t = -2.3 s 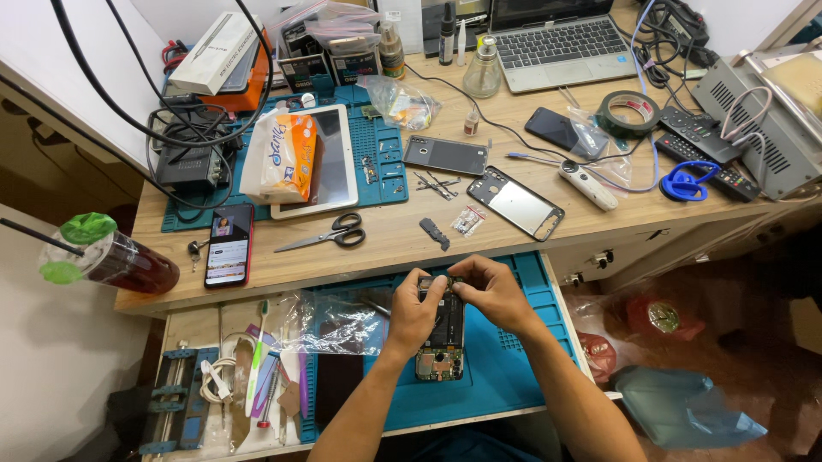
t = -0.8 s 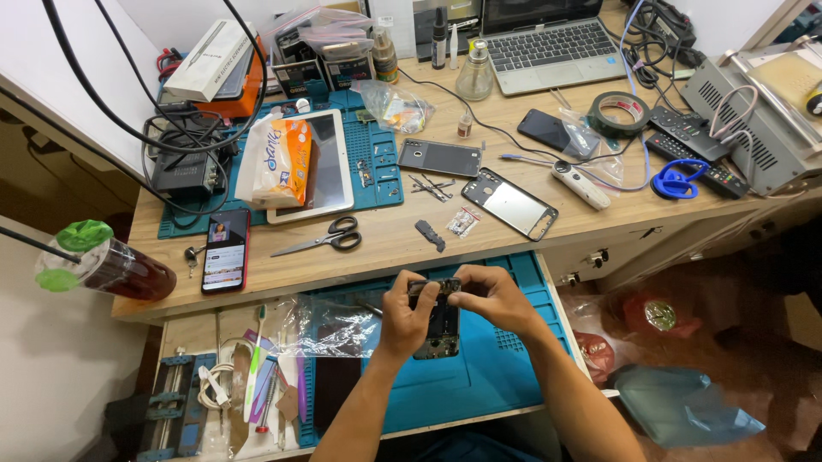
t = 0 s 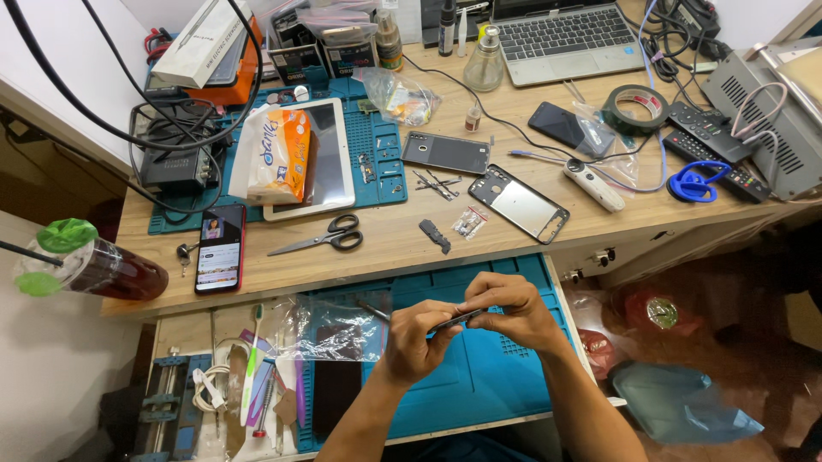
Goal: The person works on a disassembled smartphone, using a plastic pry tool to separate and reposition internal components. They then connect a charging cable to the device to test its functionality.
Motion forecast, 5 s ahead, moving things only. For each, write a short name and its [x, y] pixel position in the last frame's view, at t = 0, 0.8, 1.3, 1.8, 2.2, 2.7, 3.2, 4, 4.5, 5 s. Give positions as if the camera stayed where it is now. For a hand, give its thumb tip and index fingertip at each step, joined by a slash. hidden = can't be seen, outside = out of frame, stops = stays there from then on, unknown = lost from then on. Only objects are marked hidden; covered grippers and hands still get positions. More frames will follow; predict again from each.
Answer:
disassembled smartphone: [456, 320] [443, 334] [448, 336] [440, 326] [445, 330] [445, 328] [445, 329] [433, 328] [411, 312] [410, 322]
pale pink charging cable: [755, 118] [755, 118] [755, 118] [766, 114] [760, 120] [755, 133] [782, 185] [762, 275] [733, 269] [700, 264]
left hand: [460, 331]/[448, 318] [427, 280]/[422, 294] [434, 285]/[430, 298] [421, 277]/[419, 286] [430, 280]/[428, 291] [430, 278]/[428, 290] [428, 278]/[426, 292] [414, 270]/[415, 270] [381, 263]/[387, 270] [381, 272]/[385, 274]
right hand: [468, 325]/[460, 309] [578, 270]/[564, 275] [784, 198]/[780, 184] [749, 156]/[754, 140] [747, 163]/[741, 149] [764, 186]/[767, 181] [794, 227]/[789, 226] [678, 409]/[674, 421] unknown

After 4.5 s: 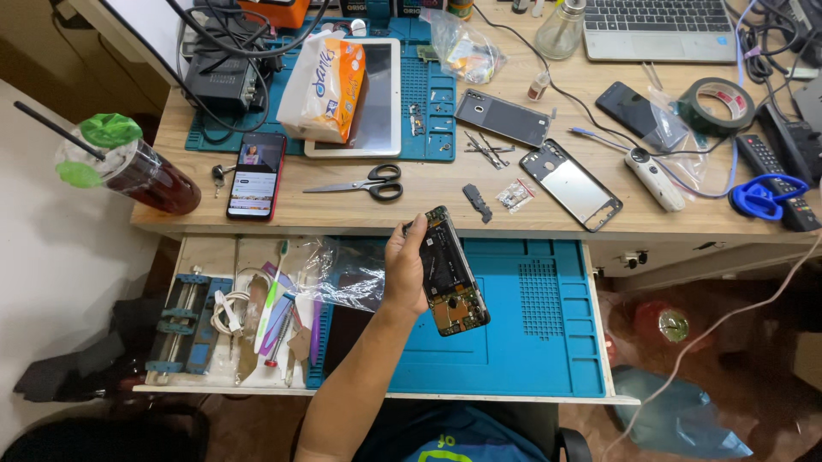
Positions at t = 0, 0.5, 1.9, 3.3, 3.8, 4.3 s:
disassembled smartphone: [448, 271] [445, 282] [447, 299] [492, 289] [492, 291] [477, 302]
pale pink charging cable: [770, 294] [739, 284] [820, 226] [759, 213] [758, 214] [715, 218]
left hand: [426, 216]/[431, 224] [425, 225]/[427, 229] [448, 240]/[440, 253] [500, 279]/[487, 277] [504, 282]/[492, 280] [487, 250]/[476, 263]

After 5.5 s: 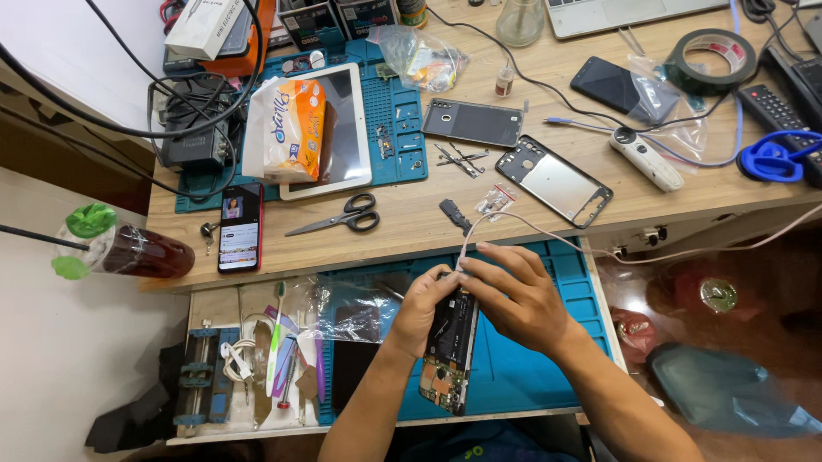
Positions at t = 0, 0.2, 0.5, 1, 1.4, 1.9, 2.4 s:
disassembled smartphone: [451, 344] [452, 346] [450, 347] [447, 311] [436, 283] [434, 271] [431, 269]
pale pink charging cable: [681, 254] [679, 256] [676, 261] [694, 267] [705, 261] [699, 262] [724, 270]
left hand: [456, 274]/[450, 286] [462, 280]/[454, 289] [456, 275]/[462, 286] [406, 258]/[450, 261] [408, 291]/[419, 263] [387, 270]/[409, 253] [376, 253]/[402, 237]
right hand: [469, 286]/[456, 279] [468, 286]/[456, 281] [472, 285]/[462, 283] [488, 270]/[478, 270] [470, 293]/[463, 294] [458, 310]/[461, 317] [454, 314]/[458, 319]

